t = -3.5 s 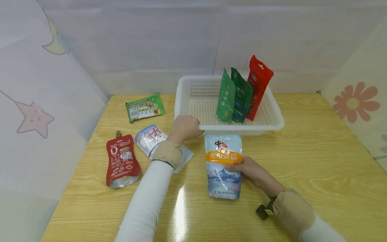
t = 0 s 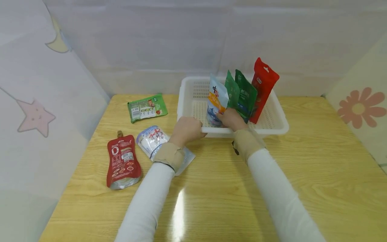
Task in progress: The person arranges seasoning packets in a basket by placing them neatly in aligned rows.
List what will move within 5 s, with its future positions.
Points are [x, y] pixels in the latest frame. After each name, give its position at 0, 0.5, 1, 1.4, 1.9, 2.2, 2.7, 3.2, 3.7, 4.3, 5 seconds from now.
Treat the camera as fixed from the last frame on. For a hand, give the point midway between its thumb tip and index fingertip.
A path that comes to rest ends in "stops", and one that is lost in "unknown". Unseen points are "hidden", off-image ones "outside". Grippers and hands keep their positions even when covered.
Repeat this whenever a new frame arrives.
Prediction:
white and pale blue salt pouch: [158, 143] [158, 143] [158, 143] [158, 143] [158, 143] [158, 143] [158, 143] [158, 143] [158, 143] [167, 150] [170, 151]
left hand: [205, 132] [205, 132] [204, 133] [205, 133] [205, 133] [205, 133] [205, 134] [206, 133] [202, 132] [165, 142] [157, 141]
right hand: [224, 116] [225, 113] [224, 114] [224, 111] [225, 113] [226, 120] [244, 136] [259, 137] stops

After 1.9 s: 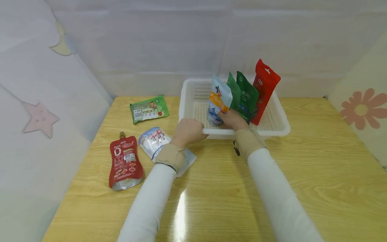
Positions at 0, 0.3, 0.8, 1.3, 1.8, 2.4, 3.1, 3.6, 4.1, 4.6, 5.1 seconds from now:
white and pale blue salt pouch: [161, 145] [161, 145] [161, 145] [161, 145] [161, 145] [169, 151] [171, 153] [174, 161] [176, 164] [181, 165] [186, 166]
left hand: [206, 134] [207, 134] [207, 135] [207, 134] [203, 134] [167, 143] [159, 142] [160, 162] [167, 159] [170, 168] [177, 170]
right hand: [226, 115] [228, 121] [245, 137] [260, 138] stops

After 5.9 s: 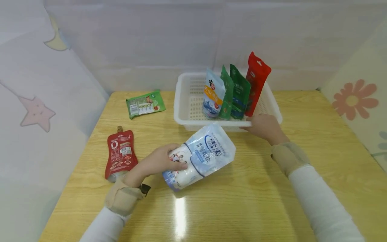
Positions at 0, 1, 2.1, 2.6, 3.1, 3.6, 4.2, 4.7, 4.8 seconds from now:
white and pale blue salt pouch: [198, 156] [205, 145] [204, 131] [204, 131] [189, 115] [193, 88] [198, 84] [199, 87] [200, 88]
left hand: [190, 161] [198, 154] [196, 140] [193, 137] [190, 127] [195, 101] [199, 92] [201, 96] [201, 96]
right hand: [250, 129] [224, 123] [226, 116] [221, 120] [239, 119] [246, 130] stops

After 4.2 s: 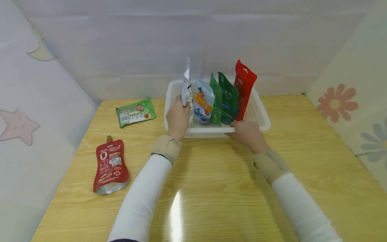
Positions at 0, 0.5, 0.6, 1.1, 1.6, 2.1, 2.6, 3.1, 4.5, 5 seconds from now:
white and pale blue salt pouch: [187, 91] [189, 94] [190, 94] [191, 98] [191, 98] [191, 98] stops
left hand: [189, 99] [191, 103] [191, 103] [194, 105] [195, 109] [194, 113] [196, 114] [195, 113] [192, 115] [186, 112]

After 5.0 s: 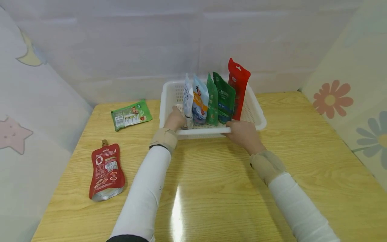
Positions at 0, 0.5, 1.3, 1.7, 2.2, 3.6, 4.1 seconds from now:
left hand: [182, 113] [178, 104] [158, 135] [114, 151] [106, 169] [109, 170] [112, 168]

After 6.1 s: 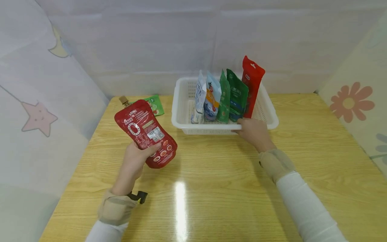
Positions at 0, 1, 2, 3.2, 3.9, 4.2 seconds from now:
red spouted sauce pouch: [146, 133] [169, 89] [189, 88] [197, 91] [192, 95] [192, 96]
left hand: [160, 139] [180, 96] [194, 94] [198, 96] [195, 100] [195, 99]

